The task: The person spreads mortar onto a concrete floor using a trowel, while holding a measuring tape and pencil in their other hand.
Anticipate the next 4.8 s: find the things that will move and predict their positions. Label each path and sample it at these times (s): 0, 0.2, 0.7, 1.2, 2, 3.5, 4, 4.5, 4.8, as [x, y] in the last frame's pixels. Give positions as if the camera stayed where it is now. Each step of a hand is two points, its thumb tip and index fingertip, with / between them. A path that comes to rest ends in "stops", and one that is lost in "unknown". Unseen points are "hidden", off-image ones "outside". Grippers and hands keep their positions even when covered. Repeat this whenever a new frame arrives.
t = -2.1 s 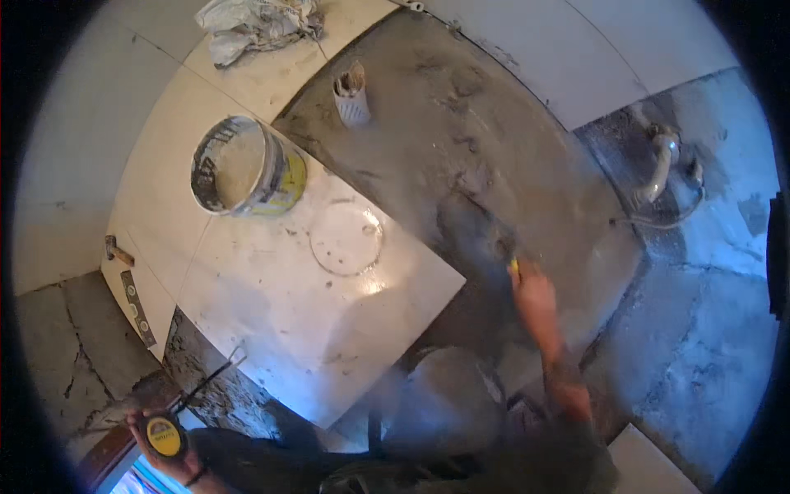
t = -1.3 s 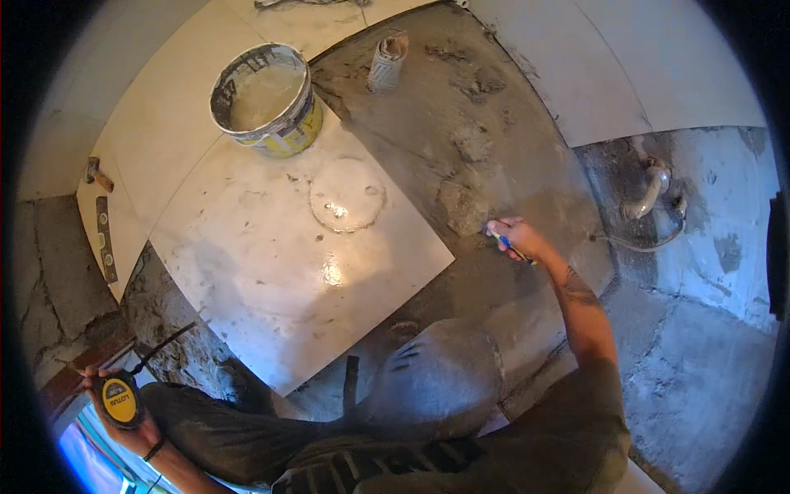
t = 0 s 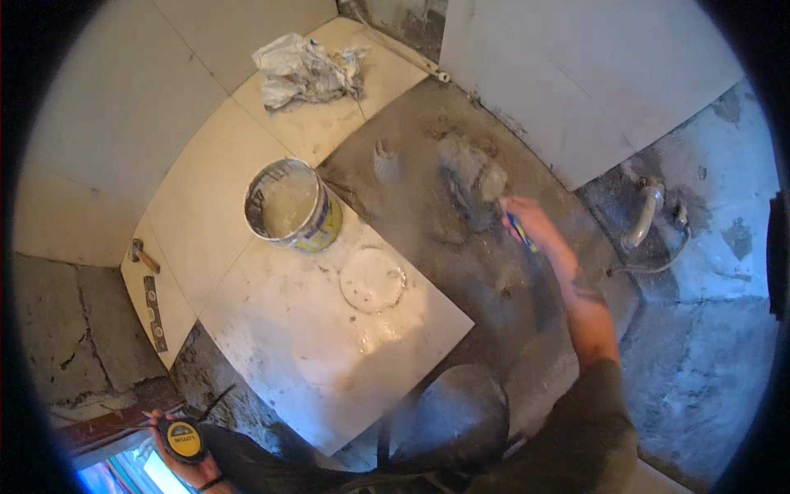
trowel with blue and yellow handle: [484, 183] [456, 122] [453, 127] [495, 265] [439, 239] [431, 228] [447, 203] [385, 195] [369, 189]
black and yellow tape measure: [183, 440] [183, 448] [186, 447] [183, 415] [191, 438] [202, 430] [196, 438] [185, 457] [191, 471]
left hand: [154, 427]/[151, 410] [153, 437]/[150, 419] [154, 435]/[152, 417] [154, 398]/[155, 382] [157, 424]/[159, 408] [169, 414]/[173, 402] [164, 422]/[166, 408] [155, 442]/[155, 423] [159, 456]/[161, 439]
right hand: [506, 201]/[503, 211] [458, 139]/[464, 138] [461, 147]/[463, 143] [521, 286]/[520, 294] [457, 242]/[451, 250] [453, 228]/[455, 239] [467, 237]/[474, 234] [398, 196]/[408, 204] [387, 187]/[398, 196]

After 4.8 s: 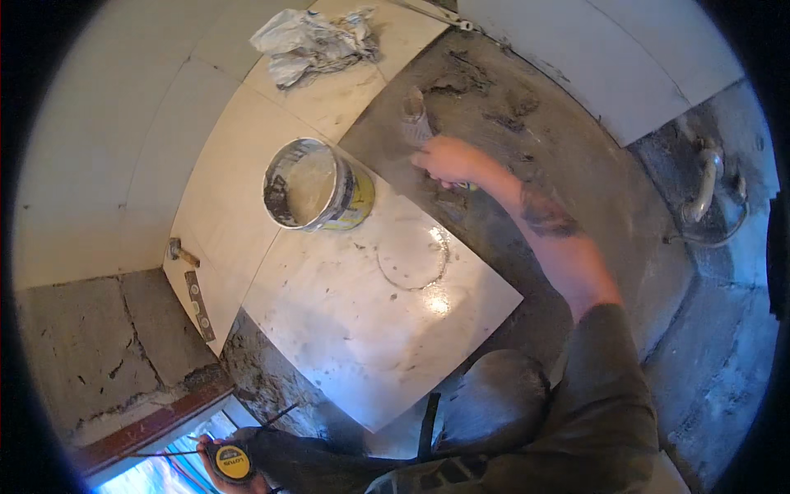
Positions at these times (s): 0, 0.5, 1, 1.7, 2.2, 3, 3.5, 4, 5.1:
trowel with blue and yellow handle: [397, 158] [422, 169] [448, 205] [531, 251] [516, 259] [560, 310] [552, 300] [551, 295] [534, 276]
black and yellow tape measure: [232, 462] [235, 454] [234, 442] [243, 408] [236, 414] [250, 383] [251, 396] [254, 390] [251, 404]
left hand: [202, 451]/[203, 436] [203, 443]/[204, 427] [202, 428]/[203, 412] [214, 391]/[219, 377] [209, 401]/[211, 383] [223, 362]/[231, 347] [221, 379]/[228, 361] [224, 371]/[232, 355] [221, 389]/[223, 368]
right hand: [417, 153]/[432, 162] [439, 156]/[461, 160] [473, 192]/[494, 195] [564, 253]/[572, 259] [541, 250]/[553, 257] [589, 316]/[591, 312] [582, 301]/[586, 300] [579, 295]/[586, 291] [567, 270]/[575, 268]

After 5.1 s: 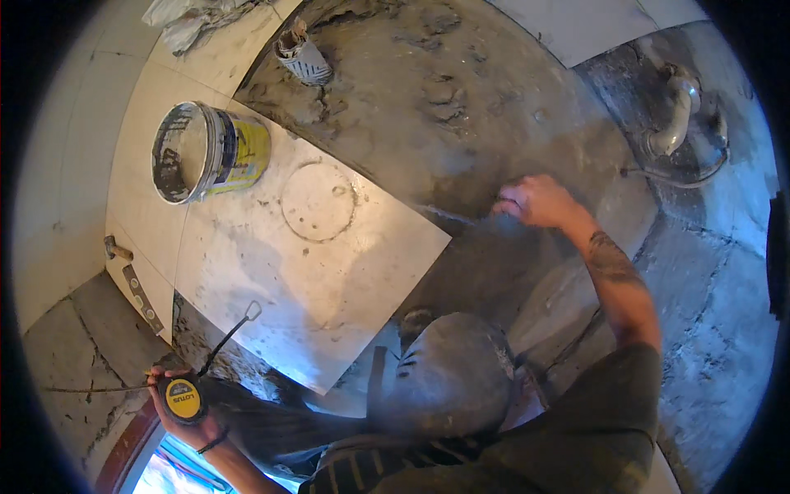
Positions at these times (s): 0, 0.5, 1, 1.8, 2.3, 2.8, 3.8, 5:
trowel with blue and yellow handle: [463, 212] [463, 194] [438, 189] [411, 163] [480, 145] [504, 210] [551, 210] [560, 247]
black and yellow tape measure: [183, 398] [178, 407] [182, 408] [184, 422] [183, 421] [176, 381] [137, 399] outside
left hand: [153, 390]/[150, 368] [148, 401]/[145, 385] [151, 401]/[149, 385] [152, 415]/[150, 401] [156, 414]/[153, 396] [145, 371]/[145, 349] [108, 371]/[115, 362] [154, 478]/[172, 478]
right hand: [503, 205]/[513, 201] [499, 182]/[505, 178] [473, 169]/[483, 163] [444, 144]/[460, 138] [518, 147]/[535, 151] [537, 217]/[545, 217] [565, 213]/[548, 225] [513, 242]/[516, 238]

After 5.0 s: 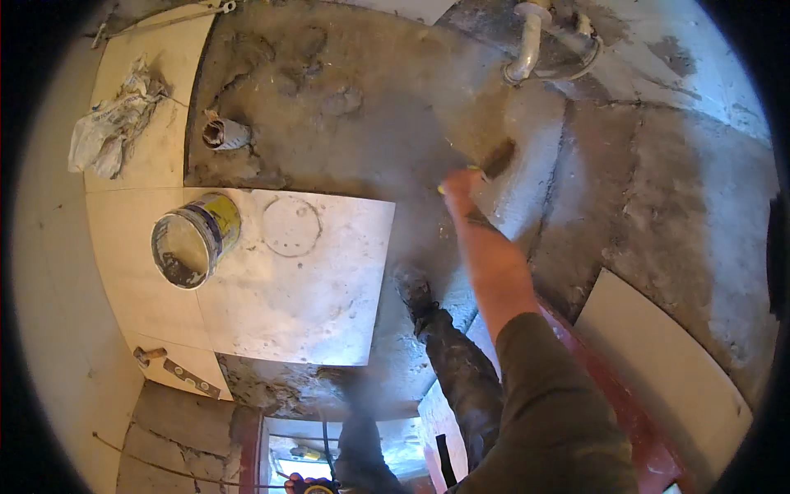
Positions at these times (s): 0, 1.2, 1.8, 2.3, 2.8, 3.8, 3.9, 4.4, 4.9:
trowel with blue and yellow handle: [489, 165] [413, 181] [460, 235] [443, 120] [536, 198] [435, 23] [423, 9] [274, 140] [256, 166]
black and yellow tape measure: [317, 488] [349, 489] [347, 476] [341, 466] outside [288, 149] [303, 154] [264, 246] [193, 317]
yellow pencil: hidden [316, 470] [309, 450] hidden hidden hidden hidden hidden hidden
left hand: [285, 486]/[296, 477] [315, 479]/[321, 473] [307, 461]/[314, 455] [302, 452]/[309, 448] outside [245, 163]/[257, 140] [261, 163]/[272, 139] [244, 286]/[243, 271] [175, 370]/[162, 349]
right hand: [448, 179]/[450, 174] [434, 181]/[442, 183] [480, 218]/[479, 206] [468, 118]/[470, 107] [533, 235]/[539, 227] [429, 35]/[436, 28] [412, 19]/[411, 5] [317, 135]/[322, 120] [278, 182]/[266, 171]

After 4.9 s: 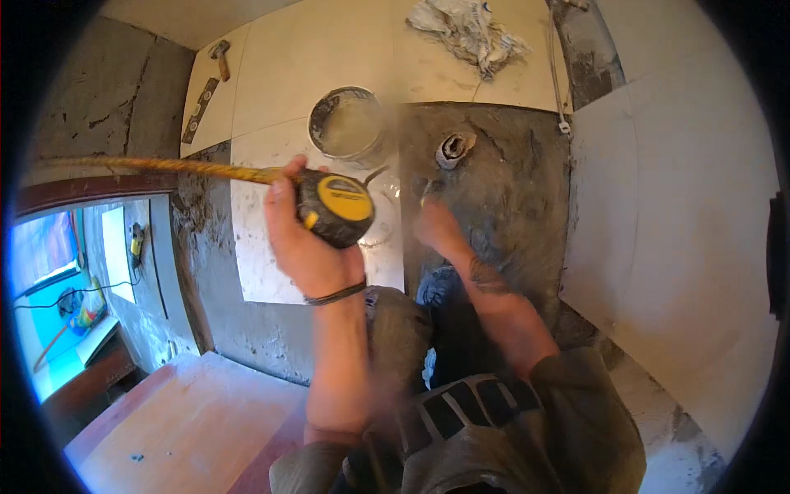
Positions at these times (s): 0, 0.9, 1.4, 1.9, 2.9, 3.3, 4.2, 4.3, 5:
trowel with blue and yellow handle: [430, 191] [443, 236] [450, 229] [447, 218] [449, 225] [430, 170] [415, 113] stops
black and yellow tape measure: [337, 206] [357, 370] [342, 350] [368, 365] [360, 391] [358, 400] [331, 408] [331, 407] [330, 401]
yellow pencil: hidden [290, 309] [284, 311] [313, 317] [301, 337] [285, 350] [254, 365] [254, 363] [253, 356]
left hand: [277, 182]/[293, 161] [281, 348]/[303, 324] [277, 340]/[297, 313] [302, 347]/[327, 326] [292, 370]/[323, 360] [284, 382]/[304, 370] [263, 399]/[273, 384] [265, 397]/[274, 383] [266, 392]/[274, 377]
right hand: [419, 216]/[424, 199] [449, 247]/[448, 254] [452, 239]/[449, 251] [448, 229]/[451, 238] [470, 242]/[476, 249] [442, 188]/[447, 190] [451, 125]/[451, 117] [449, 120]/[449, 113] [447, 120]/[449, 114]

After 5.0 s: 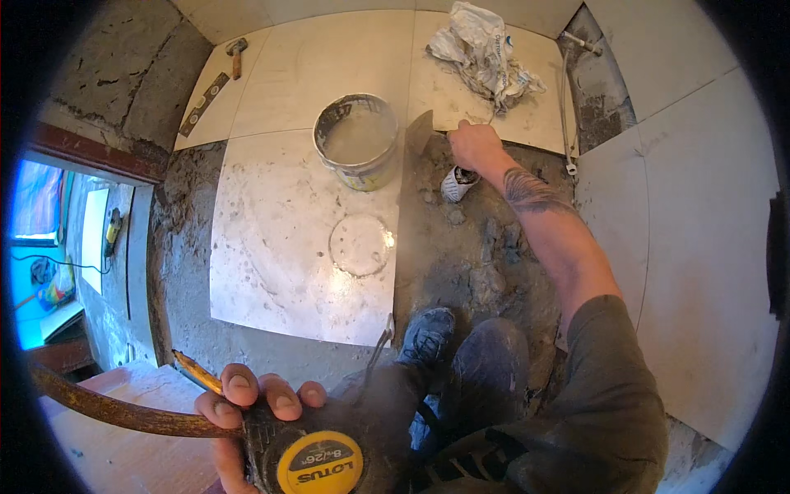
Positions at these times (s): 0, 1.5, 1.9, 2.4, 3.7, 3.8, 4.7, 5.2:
trowel with blue and yellow handle: [425, 131] [494, 206] [452, 142] [438, 133] [558, 164] [565, 161] [486, 148] [531, 195]
black and yellow tape measure: [312, 459] [335, 444] [347, 439] [325, 397] [348, 364] [345, 369] [379, 349] [379, 418]
yellow pencil: [197, 373] [223, 351] [242, 336] [222, 303] [244, 256] [239, 260] [266, 262] [250, 309]
left hand: [213, 433]/[226, 413] [219, 400]/[248, 375] [230, 389]/[262, 382] [223, 364]/[245, 344] [238, 315]/[271, 288] [236, 319]/[267, 293] [270, 324]/[296, 302] [257, 378]/[293, 359]
right hand: [461, 145]/[462, 141] [522, 243]/[521, 235] [477, 156]/[482, 154] [462, 151]/[466, 151] [568, 173]/[572, 171] [579, 175]/[583, 174] [503, 162]/[508, 160] [549, 218]/[556, 210]

